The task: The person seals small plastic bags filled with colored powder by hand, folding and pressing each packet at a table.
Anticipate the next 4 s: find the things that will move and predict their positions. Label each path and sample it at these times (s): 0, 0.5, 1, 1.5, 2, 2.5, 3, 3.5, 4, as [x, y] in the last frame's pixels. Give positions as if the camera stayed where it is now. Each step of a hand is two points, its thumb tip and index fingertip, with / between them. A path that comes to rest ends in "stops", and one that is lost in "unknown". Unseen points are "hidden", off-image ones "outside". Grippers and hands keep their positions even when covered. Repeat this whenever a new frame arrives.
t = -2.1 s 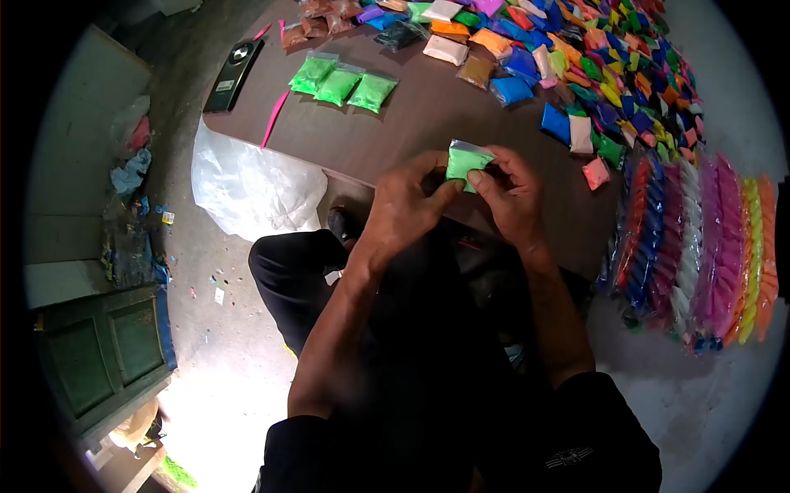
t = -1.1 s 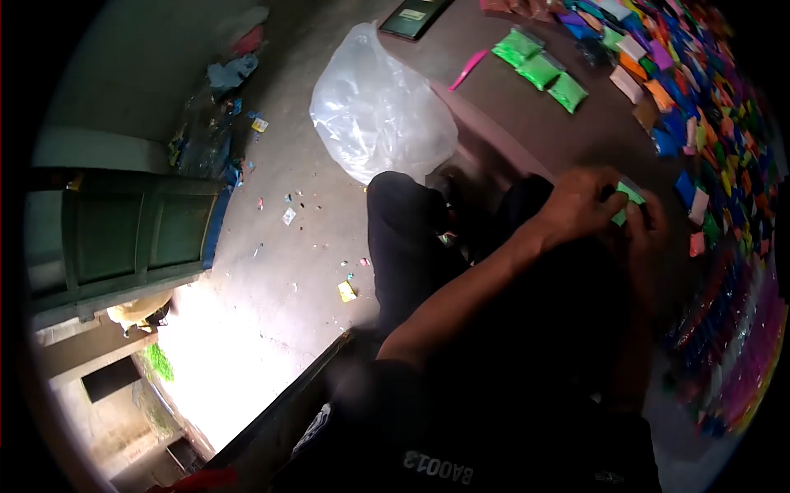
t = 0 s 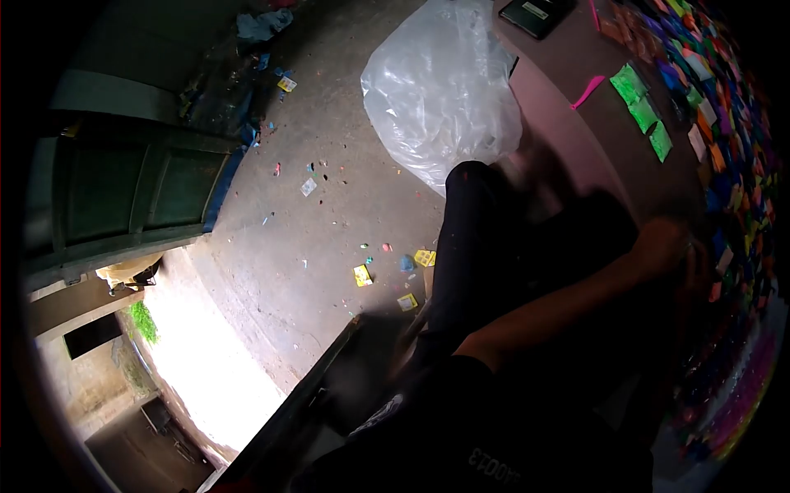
light green powder packet: [687, 240] [689, 242] [680, 243] [685, 247] [693, 248] [694, 249] [694, 251] [692, 255] [681, 255]
right hand: [680, 260]/[691, 241] [676, 263]/[689, 247] [685, 249]/[686, 240] [690, 252]/[690, 243] [696, 260]/[696, 246] [697, 259]/[699, 251] [702, 264]/[703, 256] [699, 262]/[700, 254] [692, 260]/[692, 254]

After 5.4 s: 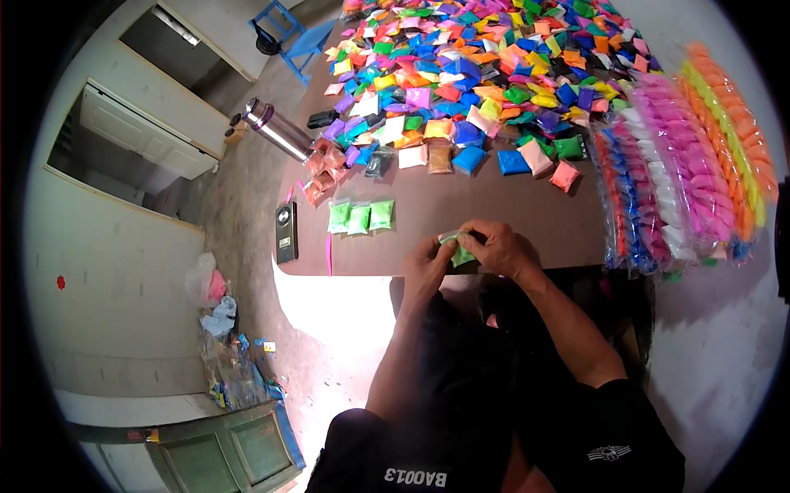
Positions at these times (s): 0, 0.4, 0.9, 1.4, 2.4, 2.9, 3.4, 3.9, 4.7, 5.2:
pink plastic stick tool: [330, 254] [330, 254] [330, 254] [330, 254] [330, 254] [331, 249] [428, 248] [446, 245] [458, 227] [461, 233]
left hand: [449, 243]/[452, 244] [451, 243]/[454, 242] [452, 242]/[453, 243] [452, 245]/[453, 241] [389, 252]/[381, 248] [326, 258]/[323, 262] [417, 257]/[416, 252] [438, 247]/[433, 245] [454, 229]/[448, 229] [452, 234]/[447, 234]
right hand: [462, 239]/[461, 234] [466, 234]/[464, 227] [462, 234]/[462, 227] [462, 236]/[462, 222] [460, 237]/[459, 217] [459, 241]/[462, 216] [468, 260]/[460, 246] [476, 264]/[468, 253] stops

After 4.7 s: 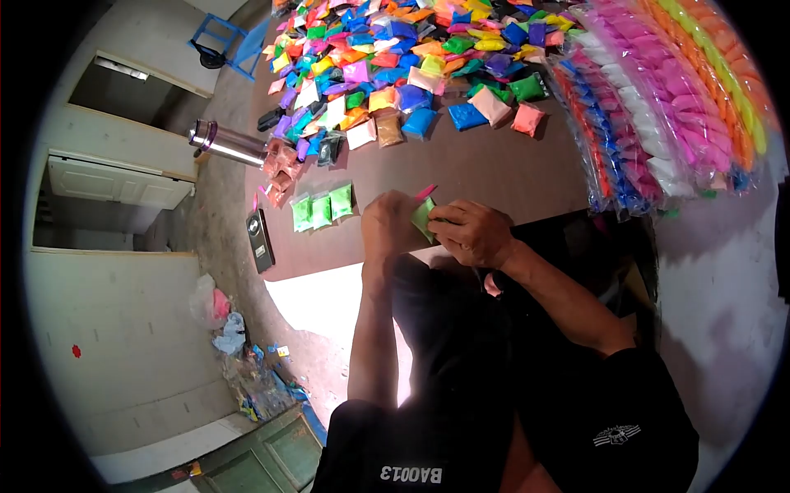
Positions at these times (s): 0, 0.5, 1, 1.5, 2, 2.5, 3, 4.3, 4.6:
light green powder packet: [425, 218] [427, 221] [425, 220] [427, 219] [427, 218] [457, 208] stops
pink plastic stick tool: [418, 198] [425, 204] [415, 212] [411, 214] [400, 214] [435, 212] [428, 196] [447, 209] [431, 197]
left hand: [413, 201]/[408, 203] [413, 208]/[408, 208] [407, 220]/[404, 221] [405, 223]/[402, 224] [392, 221]/[391, 225] [429, 217]/[426, 219] [419, 200]/[414, 200] [436, 215]/[432, 213] [418, 203]/[413, 203]
right hand: [443, 232]/[435, 227] [443, 233]/[438, 226] [442, 233]/[436, 226] [445, 233]/[440, 229] [439, 238]/[433, 222] [469, 212]/[469, 201] [465, 213]/[466, 203] stops

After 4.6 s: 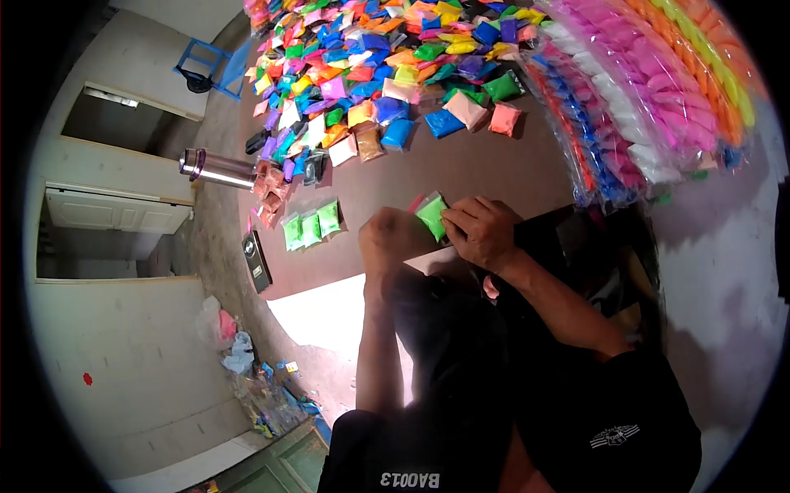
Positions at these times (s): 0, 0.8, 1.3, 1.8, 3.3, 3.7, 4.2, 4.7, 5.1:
pink plastic stick tool: [412, 207] [425, 201] [418, 204] [409, 210] [422, 227] [415, 228] [405, 230] [400, 228] [410, 232]
left hand: [401, 214]/[397, 215] [417, 206]/[412, 204] [410, 209]/[405, 210] [401, 220]/[397, 221] [415, 235]/[411, 236] [406, 237]/[403, 240] [401, 237]/[399, 239] [396, 238]/[392, 240] [404, 242]/[400, 243]

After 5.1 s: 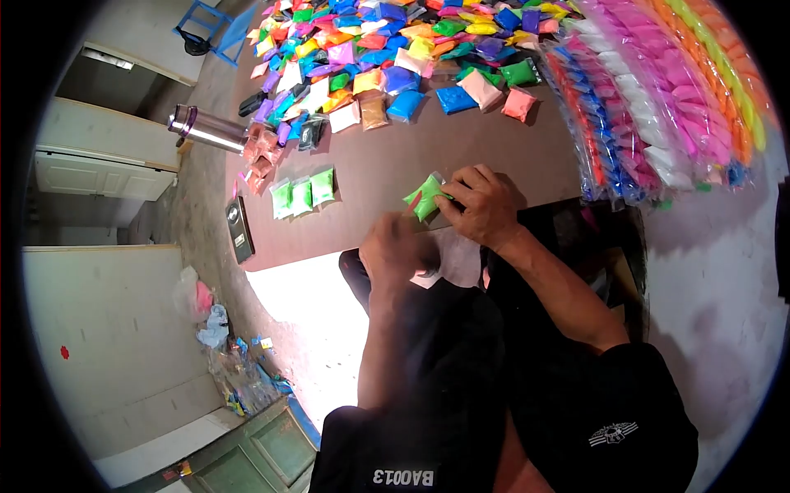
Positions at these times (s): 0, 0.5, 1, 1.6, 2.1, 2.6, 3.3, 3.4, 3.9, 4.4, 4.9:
light green powder packet: [426, 197] [427, 198] [423, 200] [425, 197] [426, 196] [424, 196] [425, 192] [425, 193] [425, 193] [423, 194] [328, 188]
pink plastic stick tool: [411, 207] [412, 206] [402, 208] [404, 193] [407, 187] [398, 194] [350, 223] [322, 231] [254, 210] stops
left hand: [404, 217]/[399, 218] [407, 219]/[403, 220] [393, 218]/[389, 220] [399, 199]/[394, 202] [399, 193]/[394, 199] [390, 202]/[388, 208] [347, 232]/[347, 236] [321, 241]/[321, 244] [254, 218]/[257, 221] stops
right hand: [445, 200]/[447, 192] [446, 198]/[439, 172] [440, 213]/[436, 187] [441, 214]/[445, 191] [440, 216]/[444, 192] [440, 215]/[443, 194] [438, 210]/[439, 192] [441, 206]/[437, 188] [424, 234]/[421, 193] [408, 217]/[412, 188] [327, 207]/[310, 191]

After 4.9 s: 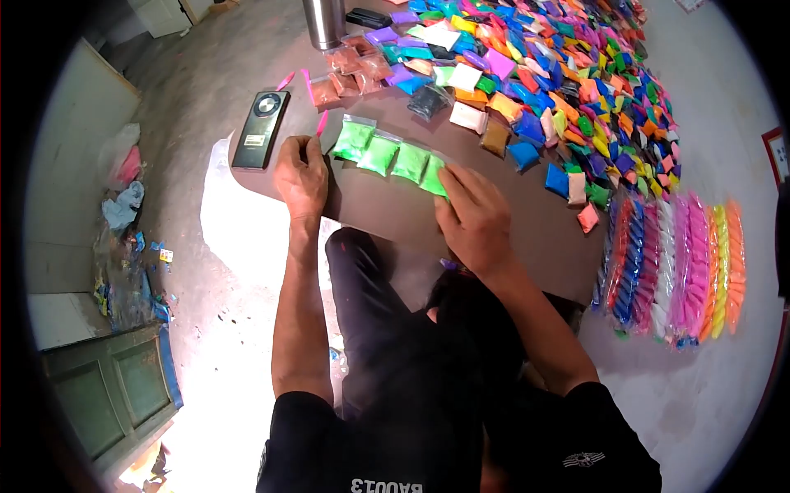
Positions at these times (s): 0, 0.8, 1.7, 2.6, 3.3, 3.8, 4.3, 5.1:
light green powder packet: [437, 175] [376, 149] stops
right hand: [444, 198]/[446, 172] [386, 168]/[383, 144] [457, 195]/[461, 176] [504, 218]/[507, 206] [548, 166]/[550, 166] [627, 153]/[626, 149] [625, 150]/[623, 144] [575, 219]/[567, 213]

